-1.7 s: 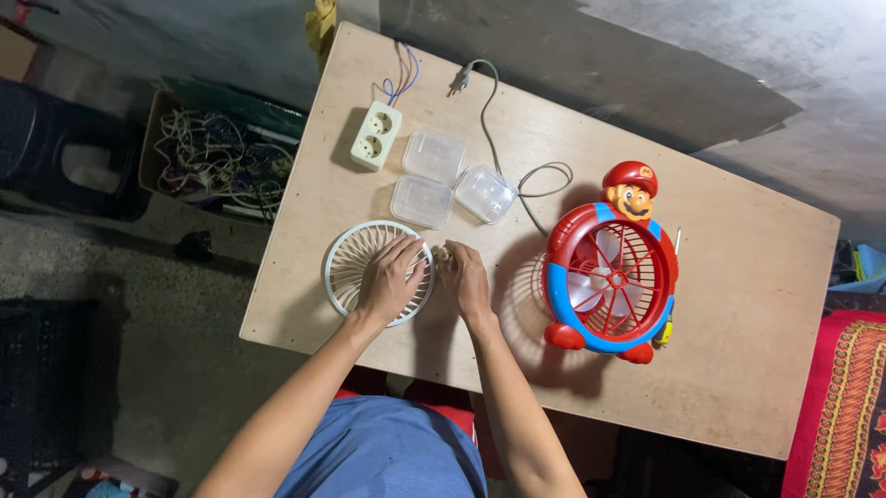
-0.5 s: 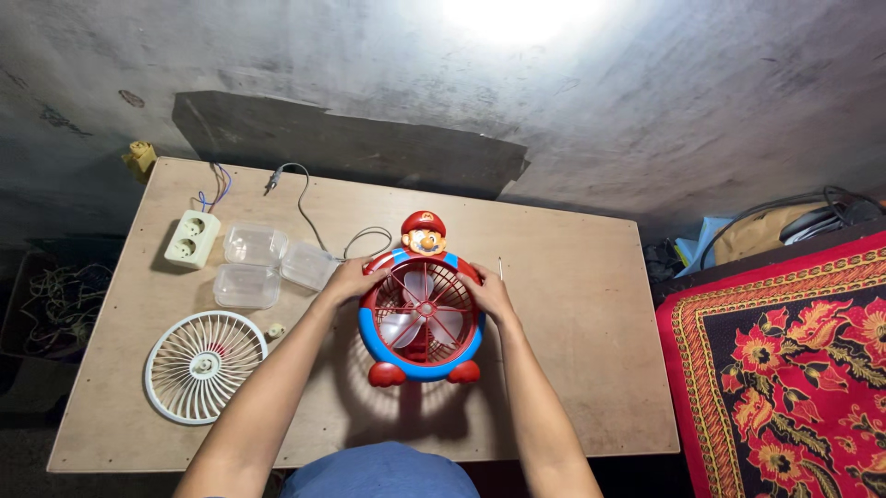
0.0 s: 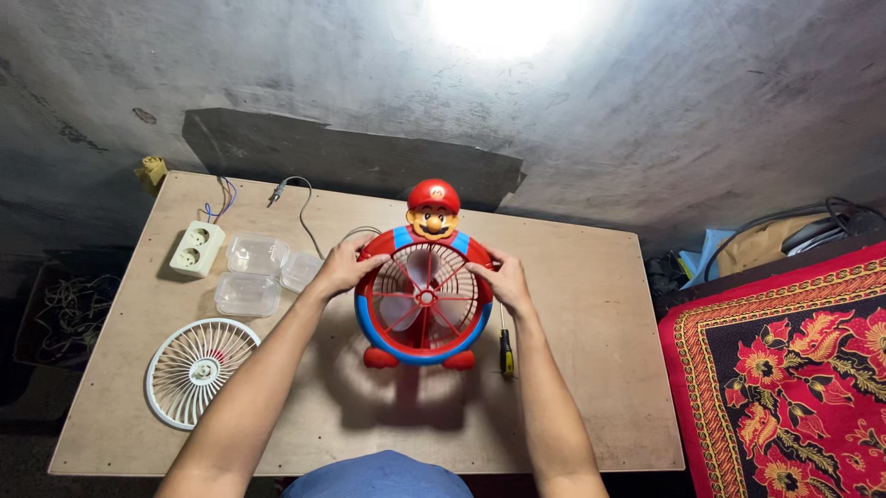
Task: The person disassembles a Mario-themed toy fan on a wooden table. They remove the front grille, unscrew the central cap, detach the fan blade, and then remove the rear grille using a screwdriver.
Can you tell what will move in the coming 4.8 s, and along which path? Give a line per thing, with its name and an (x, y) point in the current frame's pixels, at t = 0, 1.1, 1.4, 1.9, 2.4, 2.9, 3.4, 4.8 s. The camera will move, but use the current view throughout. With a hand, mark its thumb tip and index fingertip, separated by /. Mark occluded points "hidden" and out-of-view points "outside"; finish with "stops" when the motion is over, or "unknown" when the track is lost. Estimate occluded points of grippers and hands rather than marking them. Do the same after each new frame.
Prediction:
red and blue Mario toy fan: (424, 293) (424, 262) (426, 269) (420, 276) (407, 295) (406, 282) stops
yellow and black screwdriver: (505, 339) (505, 339) (505, 339) (505, 339) (505, 339) (505, 339) (497, 290) (487, 282)
left hand: (385, 258)/(379, 242) (373, 277)/(376, 244) (357, 252)/(368, 264) (356, 271)/(365, 278) (353, 306)/(355, 277) (356, 283)/(351, 262) (389, 262)/(380, 237) (458, 275)/(461, 269)
right hand: (468, 266)/(475, 245) (501, 250)/(492, 270) (491, 274)/(474, 282) (480, 285)/(473, 274) (458, 302)/(463, 274) (452, 287)/(459, 261) (479, 299)/(484, 284) (525, 280)/(537, 253)

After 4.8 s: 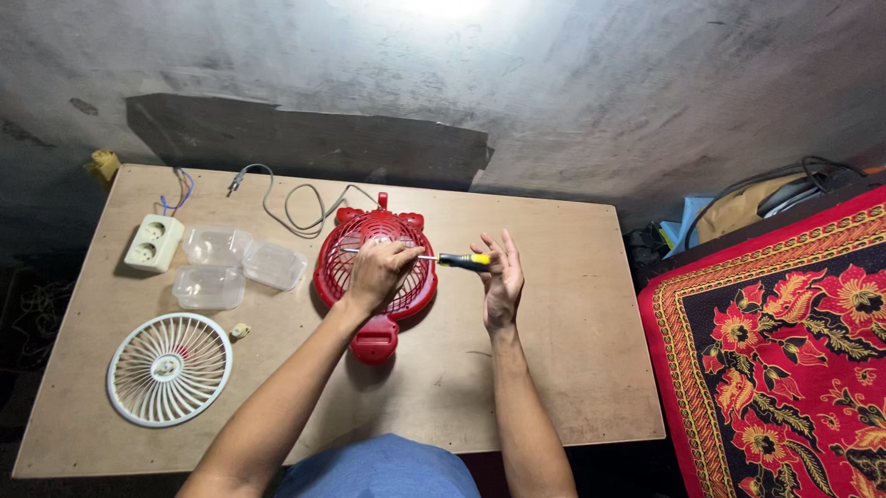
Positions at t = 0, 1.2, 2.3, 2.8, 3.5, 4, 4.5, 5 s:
yellow and black screwdriver: (436, 259) (360, 316) (323, 344) (324, 346) (313, 353) (327, 350) (320, 347) (334, 346)
left hand: (418, 256)/(422, 249) (363, 354)/(360, 327) (368, 340)/(378, 321) (376, 338)/(374, 317) (375, 336)/(370, 317) (374, 347)/(377, 305) (372, 332)/(376, 312) (378, 344)/(370, 322)
right hand: (485, 255)/(499, 228) (371, 323)/(384, 305) (353, 350)/(354, 298) (352, 334)/(357, 311) (341, 336)/(361, 295) (357, 339)/(358, 312) (350, 337)/(363, 297) (352, 330)/(360, 315)

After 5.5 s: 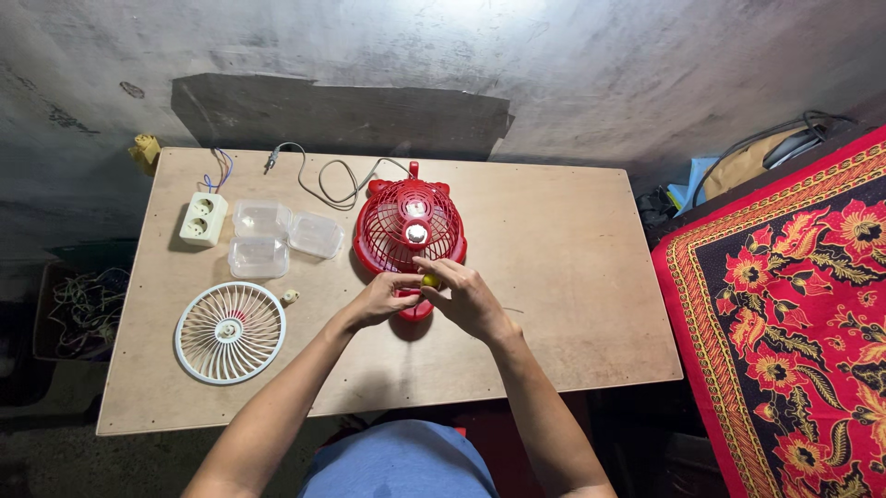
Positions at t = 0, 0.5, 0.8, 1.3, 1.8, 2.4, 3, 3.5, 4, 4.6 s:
left hand: (419, 298)/(432, 279) (434, 296)/(423, 282) (438, 299)/(421, 273) (425, 299)/(436, 281) (433, 297)/(427, 280) (420, 300)/(434, 285) (431, 298)/(426, 277) stops
right hand: (424, 293)/(412, 253) (420, 287)/(433, 261) (424, 286)/(425, 269) (430, 298)/(420, 269) (427, 283)/(436, 268) (428, 299)/(418, 270) (426, 286)/(435, 277) (428, 299)/(417, 272) (421, 284)/(434, 271) (430, 300)/(419, 276)

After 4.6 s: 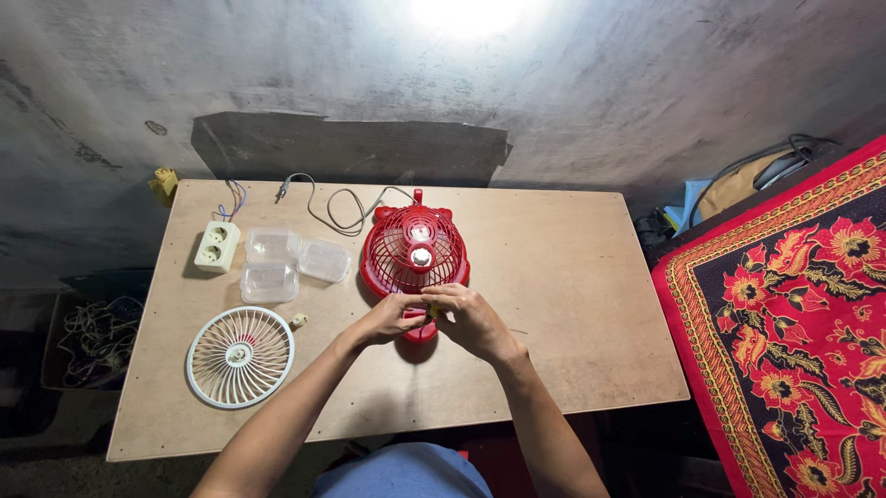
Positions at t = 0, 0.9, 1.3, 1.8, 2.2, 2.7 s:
right hand: (430, 318)/(419, 294) (432, 312)/(424, 295) (429, 303)/(435, 277) (429, 310)/(424, 293) (424, 314)/(423, 286) (427, 304)/(432, 290)

